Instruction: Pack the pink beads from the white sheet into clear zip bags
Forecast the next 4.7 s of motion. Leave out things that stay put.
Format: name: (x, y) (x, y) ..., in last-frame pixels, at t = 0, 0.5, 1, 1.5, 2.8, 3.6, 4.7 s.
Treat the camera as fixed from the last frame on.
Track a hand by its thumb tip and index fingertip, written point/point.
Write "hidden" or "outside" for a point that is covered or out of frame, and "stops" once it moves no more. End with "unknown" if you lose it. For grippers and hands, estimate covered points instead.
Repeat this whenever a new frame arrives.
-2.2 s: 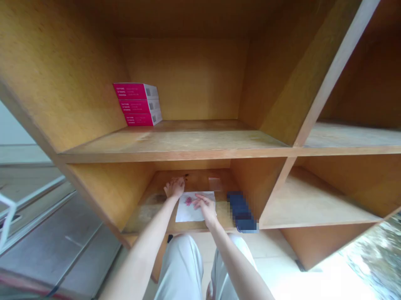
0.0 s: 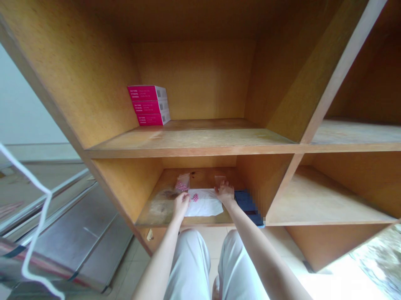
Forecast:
clear zip bag: (220, 180) (220, 180) (221, 180) (219, 173) (194, 191) (200, 200) (201, 202)
left hand: (188, 196)/(190, 198) (189, 196)/(190, 198) (189, 196)/(191, 198) (188, 196)/(191, 198) (190, 189)/(190, 191) (199, 196)/(199, 198) (201, 198)/(200, 201)
right hand: (217, 188)/(223, 181) (217, 188)/(220, 185) (220, 187)/(221, 188) (219, 180)/(218, 180) (208, 199)/(207, 196) (205, 198)/(203, 199) (204, 201)/(202, 201)

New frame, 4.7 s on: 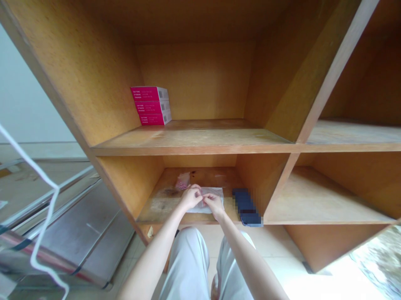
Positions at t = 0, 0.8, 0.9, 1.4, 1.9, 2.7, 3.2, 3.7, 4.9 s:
clear zip bag: (200, 199) (202, 197) (202, 197) (201, 197) (201, 198) (195, 199) (194, 200) (190, 194) (189, 195)
left hand: (200, 196)/(200, 199) (203, 198)/(205, 194) (201, 197)/(204, 189) (187, 202)/(189, 198) (193, 209)/(195, 211) (190, 205)/(191, 201) (197, 209)/(199, 194) (192, 196)/(191, 190) (193, 196)/(188, 190)
right hand: (204, 200)/(201, 199) (205, 198)/(204, 195) (204, 197)/(204, 195) (205, 194)/(207, 195) (204, 195)/(207, 195) (201, 197)/(199, 194) (194, 204)/(194, 196) (204, 190)/(202, 191) (201, 191)/(197, 191)

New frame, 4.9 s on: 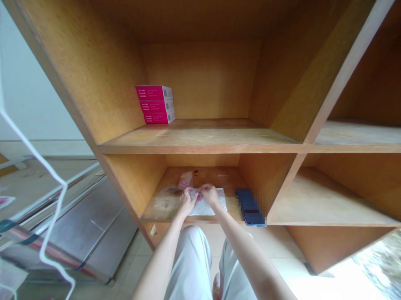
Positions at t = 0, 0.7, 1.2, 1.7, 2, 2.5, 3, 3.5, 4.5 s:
right hand: (204, 190)/(200, 190) (201, 188)/(198, 188) (202, 189)/(200, 190) (192, 190)/(192, 198) (201, 188)/(196, 186) (200, 194)/(198, 195) (203, 194)/(203, 194) (204, 194)/(204, 193) (192, 189)/(195, 195)

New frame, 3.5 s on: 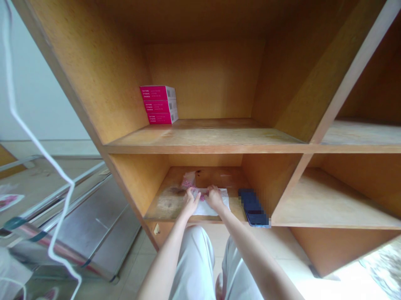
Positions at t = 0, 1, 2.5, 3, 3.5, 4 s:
right hand: (207, 194)/(207, 193) (195, 189)/(198, 195) (204, 195)/(202, 198) (207, 195)/(203, 197) (200, 190)/(199, 190) (201, 190)/(197, 189)

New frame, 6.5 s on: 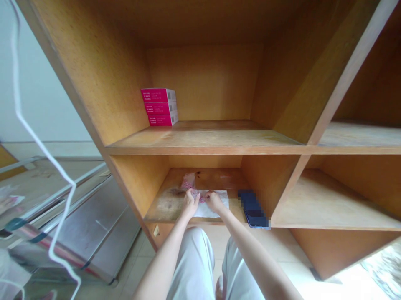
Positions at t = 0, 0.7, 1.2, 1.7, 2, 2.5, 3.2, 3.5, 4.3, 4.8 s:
right hand: (207, 198)/(204, 202) (207, 192)/(205, 192) (198, 193)/(197, 198) (205, 198)/(203, 202) (206, 197)/(203, 199) (204, 197)/(201, 200) (201, 193)/(198, 194) (201, 194)/(197, 196) (196, 197)/(198, 196) (204, 192)/(204, 193)

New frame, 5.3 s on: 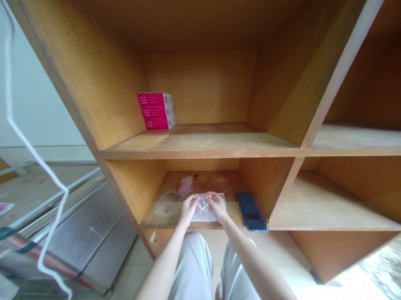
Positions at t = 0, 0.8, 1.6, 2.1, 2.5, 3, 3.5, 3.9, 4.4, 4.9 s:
clear zip bag: (202, 208) (204, 211) (204, 214) (202, 215) (202, 215) (203, 216) (204, 216) (204, 215) (203, 210) (203, 209)
small pile of pink beads: (204, 217) (206, 221) (207, 223) (205, 224) (205, 224) (208, 226) (209, 225) (209, 223) (208, 218) (208, 217)
right hand: (207, 197)/(207, 194) (207, 199)/(209, 204) stops

